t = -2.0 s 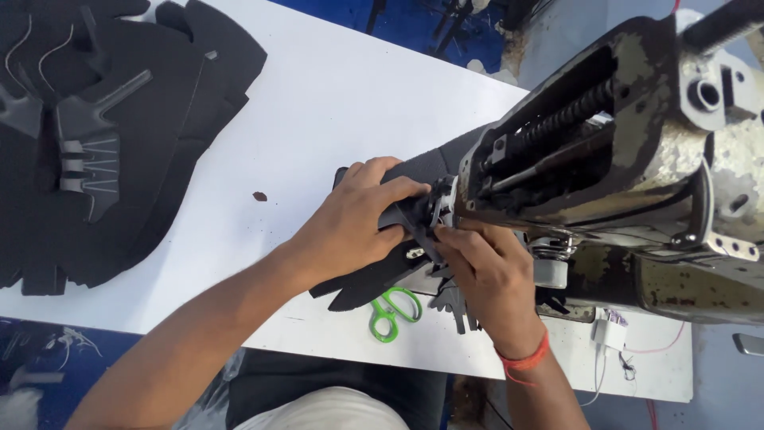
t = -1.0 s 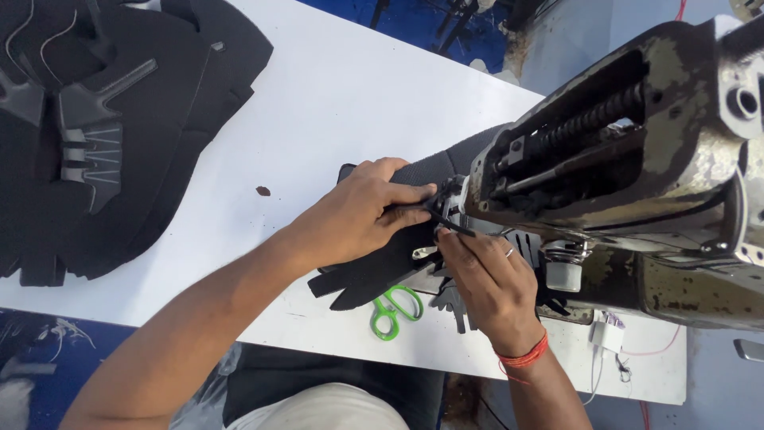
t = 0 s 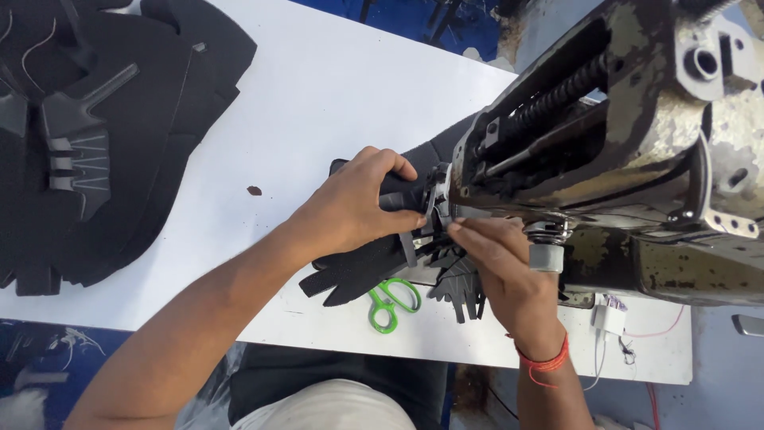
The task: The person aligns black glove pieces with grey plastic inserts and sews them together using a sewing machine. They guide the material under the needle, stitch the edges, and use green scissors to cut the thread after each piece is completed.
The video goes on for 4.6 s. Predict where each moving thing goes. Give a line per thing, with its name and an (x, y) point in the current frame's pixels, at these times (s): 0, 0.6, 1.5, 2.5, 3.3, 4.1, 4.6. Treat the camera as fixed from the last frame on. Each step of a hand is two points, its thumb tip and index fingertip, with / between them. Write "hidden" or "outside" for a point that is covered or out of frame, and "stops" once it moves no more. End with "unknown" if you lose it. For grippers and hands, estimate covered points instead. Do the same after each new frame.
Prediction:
black fabric piece with two stitched grey inserts: (403, 229) (415, 224) (422, 221) (421, 229) (425, 221) (427, 224) (437, 214)
left hand: (420, 226)/(407, 181) (426, 235)/(405, 178) (421, 231)/(425, 159) (410, 237)/(407, 215) (413, 228)/(412, 205) (416, 224)/(415, 205) (402, 180)/(364, 113)
right hand: (463, 245)/(454, 223) (476, 242)/(450, 217) (470, 246)/(451, 213) (508, 259)/(522, 246) (471, 245)/(445, 211) (477, 264)/(498, 229) (548, 261)/(579, 231)

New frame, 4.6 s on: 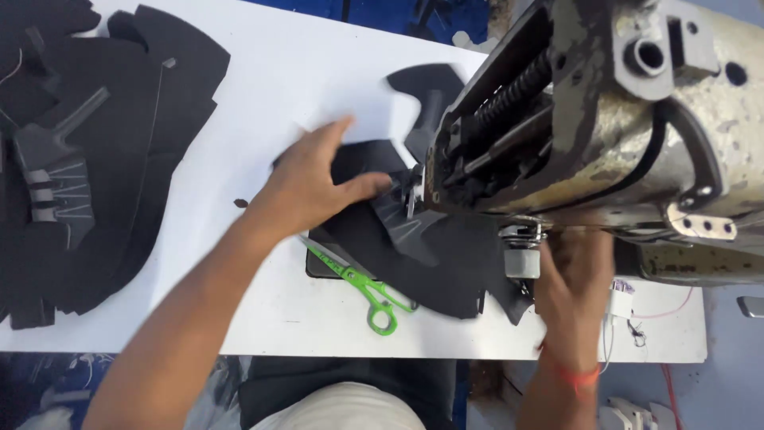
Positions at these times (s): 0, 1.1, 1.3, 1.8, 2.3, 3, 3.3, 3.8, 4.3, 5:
black fabric piece with two stitched grey inserts: (415, 209) (391, 201) (400, 190) (408, 198) (407, 209) (404, 224) (400, 227) (388, 222) stops
left hand: (375, 177)/(331, 111) (405, 170)/(409, 115) (435, 158)/(459, 120) (467, 147)/(461, 140) (457, 135)/(462, 117) (394, 239)/(383, 179) (394, 234)/(383, 180) (393, 228)/(384, 185) (387, 220)/(386, 182) (386, 223)/(384, 184)
right hand: (535, 249)/(566, 216) (465, 254)/(425, 216) (448, 259)/(424, 220) (439, 252)/(420, 220) (475, 241)/(465, 217) (458, 214)/(452, 207) (457, 230)/(452, 213) (412, 240)/(416, 211) (419, 240)/(413, 220) (420, 253)/(404, 224)

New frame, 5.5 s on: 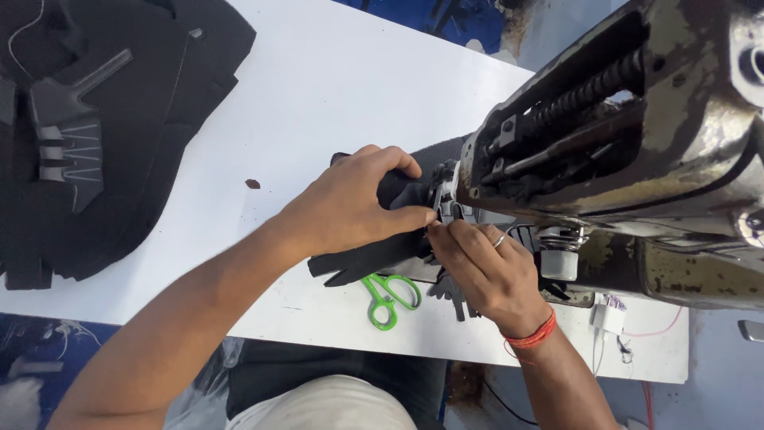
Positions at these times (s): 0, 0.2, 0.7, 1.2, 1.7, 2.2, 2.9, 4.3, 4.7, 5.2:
black fabric piece with two stitched grey inserts: (408, 220) (411, 219) (414, 224) (414, 243) (418, 238) (415, 234) (427, 225) (414, 224) (427, 217) (421, 214)
left hand: (422, 223)/(411, 177) (420, 219)/(410, 176) (422, 220)/(409, 177) (420, 224)/(406, 179) (423, 224)/(408, 177) (421, 229)/(408, 174) (427, 222)/(421, 164) (418, 187)/(419, 167) (421, 223)/(408, 231) (412, 219)/(416, 209)
right hand: (446, 240)/(435, 222) (444, 248)/(431, 222) (456, 259)/(472, 235) (459, 272)/(477, 254) (460, 265)/(478, 244) (467, 240)/(462, 217) (490, 238)/(465, 211) (450, 268)/(434, 272) (510, 253)/(515, 232) (474, 240)/(446, 211)

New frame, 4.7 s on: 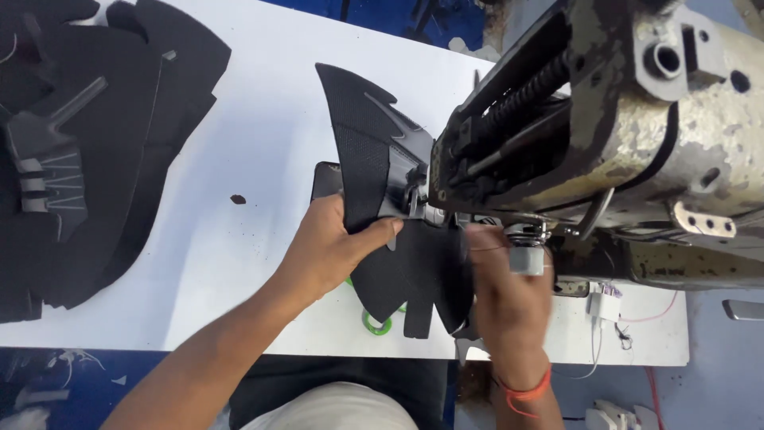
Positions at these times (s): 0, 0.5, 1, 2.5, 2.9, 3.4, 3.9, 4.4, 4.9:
black fabric piece with two stitched grey inserts: (403, 221) (396, 218) (401, 212) (389, 200) (416, 192) (420, 210) (417, 208) (406, 175) (335, 151)
left hand: (397, 227)/(386, 236) (387, 224)/(392, 214) (395, 226)/(393, 223) (413, 233)/(410, 230) (393, 215)/(382, 179) (399, 225)/(378, 140) (408, 230)/(412, 163) (384, 200)/(406, 134) (364, 225)/(335, 168)
right hand: (490, 251)/(494, 229) (451, 241)/(419, 214) (474, 265)/(492, 258) (490, 214)/(491, 209) (451, 276)/(459, 250) (452, 278)/(466, 247) (441, 281)/(456, 250) (461, 240)/(467, 215) (490, 211)/(476, 210)

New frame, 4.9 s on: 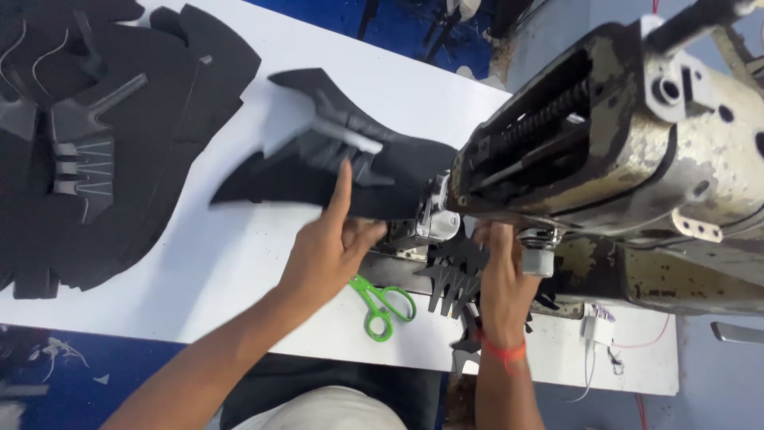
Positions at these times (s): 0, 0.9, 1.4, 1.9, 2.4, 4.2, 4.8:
black fabric piece with two stitched grey inserts: (358, 155) (332, 238) (355, 280) (341, 276) (346, 281) hidden (355, 164)
left hand: (380, 228)/(356, 172) (331, 254)/(313, 255) (285, 264)/(280, 255) (270, 270)/(227, 286) (277, 272)/(260, 276) unknown
right hand: (498, 224)/(484, 223) (378, 314)/(386, 273) (381, 309)/(391, 263) (366, 323)/(386, 278) (377, 351)/(397, 303) (452, 333)/(439, 331) (463, 299)/(491, 276)

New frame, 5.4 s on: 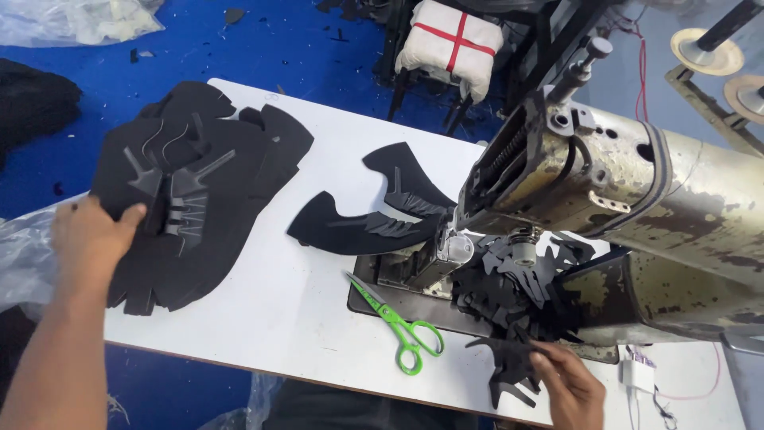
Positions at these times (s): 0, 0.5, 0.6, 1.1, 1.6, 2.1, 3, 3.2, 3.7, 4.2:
black fabric piece with one grey insert: (165, 205) (161, 198) (156, 193) (321, 281) (433, 396) (425, 378) (428, 355) stops
grey pronged plastic insert: (511, 364) (467, 377) (459, 379) (450, 410) outside (453, 399) (424, 355) stops
left hand: (141, 205)/(104, 203) (138, 203)/(69, 195) (133, 194)/(86, 186) (266, 339)/(263, 299) (438, 369)/(445, 337) (440, 337)/(440, 334) (423, 343)/(400, 343) (423, 341)/(398, 342) (422, 342)/(395, 342) (420, 343)/(392, 343)
right hand: (535, 359)/(535, 346) (494, 377)/(493, 366) (486, 375)/(483, 365) (417, 410)/(418, 358) outside (489, 388)/(500, 361) (490, 347)/(479, 329) (489, 346)/(478, 328) (488, 346)/(477, 329) (478, 356)/(475, 332)

